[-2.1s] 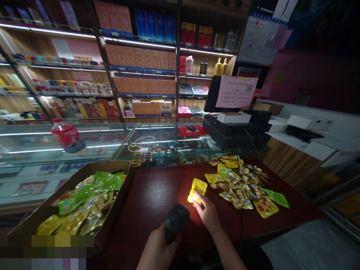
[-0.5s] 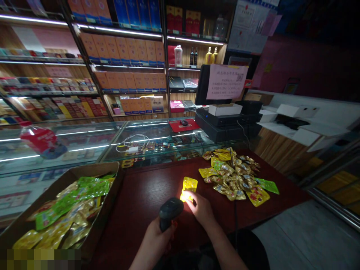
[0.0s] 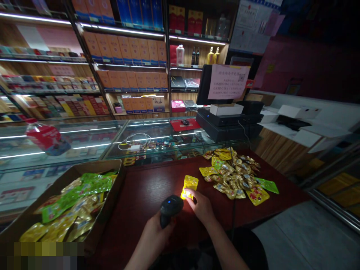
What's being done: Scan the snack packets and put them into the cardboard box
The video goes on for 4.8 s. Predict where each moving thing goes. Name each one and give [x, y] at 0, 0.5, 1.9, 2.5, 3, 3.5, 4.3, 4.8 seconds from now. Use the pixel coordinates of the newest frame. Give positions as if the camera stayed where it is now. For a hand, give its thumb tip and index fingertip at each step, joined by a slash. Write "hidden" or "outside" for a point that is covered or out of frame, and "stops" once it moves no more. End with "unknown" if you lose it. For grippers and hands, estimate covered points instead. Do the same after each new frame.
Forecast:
black handheld barcode scanner: [170, 208] [168, 212] [181, 212] [171, 216] [141, 225] [147, 217] [164, 208] [159, 213]
yellow snack packet: [190, 187] [190, 192] [192, 201] [195, 202] [99, 199] [67, 223] stops
yellow snack packet: [208, 172] [208, 172] [208, 172] [208, 172] [208, 172] [204, 171] [183, 189] [180, 188]
left hand: [173, 222]/[172, 222] [173, 224]/[170, 225] [182, 229]/[184, 220] [178, 231]/[174, 230] [156, 224]/[154, 235] [159, 223]/[157, 232] [170, 222]/[165, 221] [165, 225]/[161, 228]
right hand: [189, 198]/[185, 189] [187, 201]/[187, 191] [195, 194]/[190, 186] [201, 192]/[196, 187] [99, 188]/[109, 175] [203, 176]/[202, 167] [189, 199]/[189, 187] [180, 192]/[184, 188]

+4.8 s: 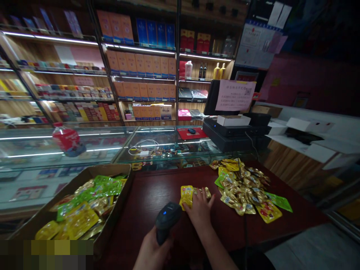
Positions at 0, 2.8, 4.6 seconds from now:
yellow snack packet: [187, 197] [91, 211] [91, 211]
gold foil snack packet: [199, 195] [190, 203] [96, 192]
gold foil snack packet: [206, 193] [203, 205] [200, 196]
right hand: [186, 201]/[191, 196] [189, 210]/[194, 203] [202, 199]/[204, 193]

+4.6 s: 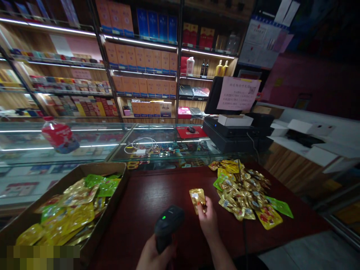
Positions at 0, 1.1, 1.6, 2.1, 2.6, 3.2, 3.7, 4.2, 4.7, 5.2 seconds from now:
black handheld barcode scanner: [168, 224] hidden hidden [157, 229] [160, 226] [163, 220] [165, 217] [166, 215] [159, 223] [162, 221]
gold foil snack packet: [197, 200] [103, 188] stops
gold foil snack packet: hidden hidden [228, 188] [186, 201] [185, 202] [183, 204] stops
right hand: [200, 203]/[202, 197] [159, 179]/[159, 172] [221, 188]/[222, 182] [190, 217]/[181, 211] [188, 217]/[181, 211] [186, 219]/[179, 214] stops

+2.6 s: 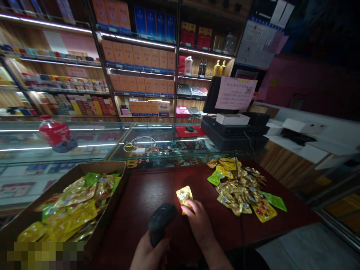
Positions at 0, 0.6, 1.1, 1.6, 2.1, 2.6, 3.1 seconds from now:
black handheld barcode scanner: [161, 221] [164, 215] [165, 213] [166, 210] [160, 218] [163, 216] [162, 216]
left hand: [171, 234]/[165, 239] [172, 228]/[168, 230] [174, 224]/[169, 227] [175, 223]/[171, 226] [169, 230]/[164, 236] [172, 226]/[168, 231] [171, 227]/[166, 233]
right hand: [188, 212]/[181, 207] [186, 214]/[179, 210] [185, 214]/[179, 210] [184, 214]/[177, 210] [185, 214]/[178, 211] [185, 214]/[178, 211] [185, 219]/[178, 213]

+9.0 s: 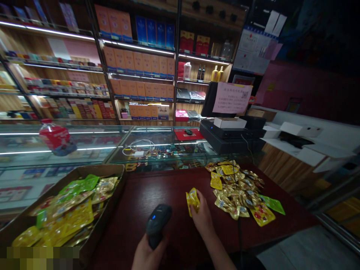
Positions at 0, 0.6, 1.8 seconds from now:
black handheld barcode scanner: [158, 222] [163, 218] [165, 245]
yellow snack packet: [193, 200] [180, 247] [193, 216]
left hand: [168, 232]/[163, 235] [172, 229]/[167, 232] [173, 266]/[168, 263]
right hand: [192, 208]/[195, 193] [179, 254]/[178, 230] [195, 214]/[195, 211]

